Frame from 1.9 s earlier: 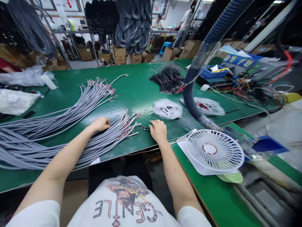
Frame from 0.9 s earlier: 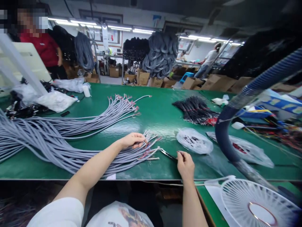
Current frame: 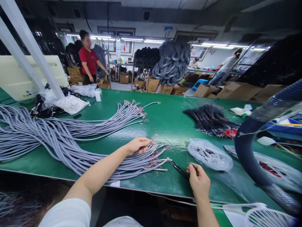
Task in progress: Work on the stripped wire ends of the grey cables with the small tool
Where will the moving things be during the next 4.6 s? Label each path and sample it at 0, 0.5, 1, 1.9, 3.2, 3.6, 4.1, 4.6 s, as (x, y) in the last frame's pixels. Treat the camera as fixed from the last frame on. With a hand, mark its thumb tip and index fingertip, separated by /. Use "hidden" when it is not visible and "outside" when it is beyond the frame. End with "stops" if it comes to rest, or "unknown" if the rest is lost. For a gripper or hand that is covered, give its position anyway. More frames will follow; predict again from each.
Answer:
small thin metal tool: (191, 166) (173, 160) (168, 159) (168, 160) (167, 159) (164, 161) (164, 158) (162, 161)
grey cable with stripped end: (134, 150) (136, 155) (138, 156) (139, 156) (138, 158) stops
left hand: (151, 142)/(154, 146) (157, 152)/(159, 148) (157, 154)/(161, 151) (156, 153)/(160, 151) (157, 155)/(160, 154) (157, 154)/(159, 156) (158, 154)/(159, 155) (158, 158)/(158, 163)
right hand: (188, 164)/(188, 164) (175, 166)/(172, 160) (169, 164)/(165, 156) (169, 165)/(165, 157) (167, 161)/(162, 159) (163, 164)/(157, 160) (166, 163)/(162, 157) (162, 164)/(157, 165)

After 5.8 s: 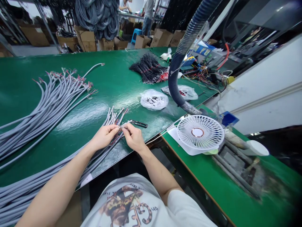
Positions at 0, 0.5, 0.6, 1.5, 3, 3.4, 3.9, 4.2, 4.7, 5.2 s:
small thin metal tool: (123, 127) (128, 133) (132, 130) (130, 129) (124, 131) stops
left hand: (120, 129)/(119, 135) (116, 125)/(118, 132) (117, 127)/(117, 135) (118, 130)/(120, 129) (117, 128)/(118, 127) (116, 130)/(117, 129) (116, 126)/(116, 130) (117, 126)/(113, 132) (117, 127)/(115, 134) (118, 126)/(117, 131)
right hand: (123, 128)/(122, 131) (128, 134)/(124, 134) (133, 132)/(129, 132) (130, 132)/(127, 133) (125, 133)/(122, 133) (121, 132)/(119, 134) (124, 133)/(119, 131) (123, 132)/(118, 131) (122, 131)/(120, 134) (123, 131)/(119, 130)

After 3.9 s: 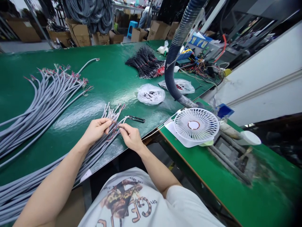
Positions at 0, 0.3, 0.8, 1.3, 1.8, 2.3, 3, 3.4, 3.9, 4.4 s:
small thin metal tool: (120, 127) (119, 125) (119, 126) (120, 126) (120, 126) (111, 143) (119, 125) (116, 125) (117, 126) (128, 125)
left hand: (113, 122)/(113, 126) (114, 121)/(110, 128) (114, 123)/(112, 130) (115, 122)/(114, 127) (114, 122)/(114, 126) (112, 122)/(110, 128) (113, 123)/(112, 128) (114, 126)/(113, 133) (114, 125)/(112, 133) (112, 125)/(114, 128)
right hand: (121, 128)/(116, 127) (120, 127)/(115, 127) (119, 126)/(117, 129) (121, 127)/(116, 126) (120, 127)/(116, 127) (112, 144)/(107, 146) (120, 126)/(115, 126) (116, 127)/(114, 130) (116, 132)/(113, 134) (130, 127)/(126, 126)

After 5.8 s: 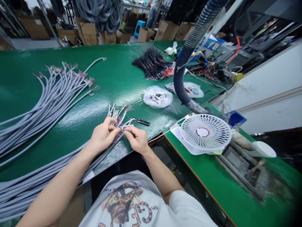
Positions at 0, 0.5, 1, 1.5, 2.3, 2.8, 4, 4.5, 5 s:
small thin metal tool: (125, 130) (129, 132) (126, 125) (123, 129) (137, 124) (121, 127) (116, 133) (128, 125) (129, 125)
grey cable with stripped end: (100, 142) (98, 138) (97, 140) (99, 140) (97, 139) (96, 139) (99, 138) (109, 138) (108, 141)
left hand: (119, 128)/(116, 124) (116, 126)/(114, 123) (117, 126)/(115, 125) (118, 127)/(116, 125) (115, 124)/(113, 124) (117, 124)/(114, 125) (116, 129)/(114, 126) (125, 130)/(122, 128) (125, 128)/(124, 130)
right hand: (124, 132)/(122, 134) (130, 134)/(126, 134) (125, 127)/(122, 127) (123, 130)/(120, 132) (140, 128)/(135, 129) (121, 130)/(117, 129) (116, 134)/(113, 133) (127, 126)/(125, 128) (128, 125)/(128, 123)

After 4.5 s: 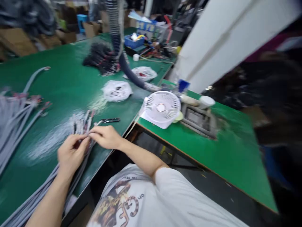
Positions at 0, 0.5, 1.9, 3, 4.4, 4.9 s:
grey cable with stripped end: (71, 158) (72, 161) (62, 171) (63, 168) (63, 165) (67, 162)
left hand: (89, 139)/(86, 139) (88, 138)/(89, 140) (52, 137)/(57, 141) (82, 144)/(87, 140) (80, 142)/(81, 141) (83, 142)/(91, 138)
right hand: (89, 135)/(88, 138) (88, 135)/(88, 132) (83, 134)/(89, 133) (98, 138)/(89, 137) (88, 139)/(89, 135) (89, 140)/(91, 138)

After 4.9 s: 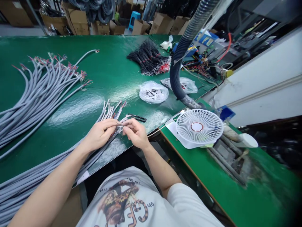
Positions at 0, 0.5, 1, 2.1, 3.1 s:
small thin metal tool: (123, 125) (122, 128) (122, 124) (123, 122) (126, 113)
grey cable with stripped end: (98, 139) (97, 139) (97, 141) (98, 138) (105, 137)
left hand: (116, 127)/(123, 127) (113, 125)/(121, 122) (120, 128)/(119, 128) (118, 125)/(116, 121) unknown
right hand: (123, 127)/(123, 126) (126, 131)/(118, 128) (125, 127)/(118, 121) (121, 127)/(120, 118) (125, 115)/(121, 115)

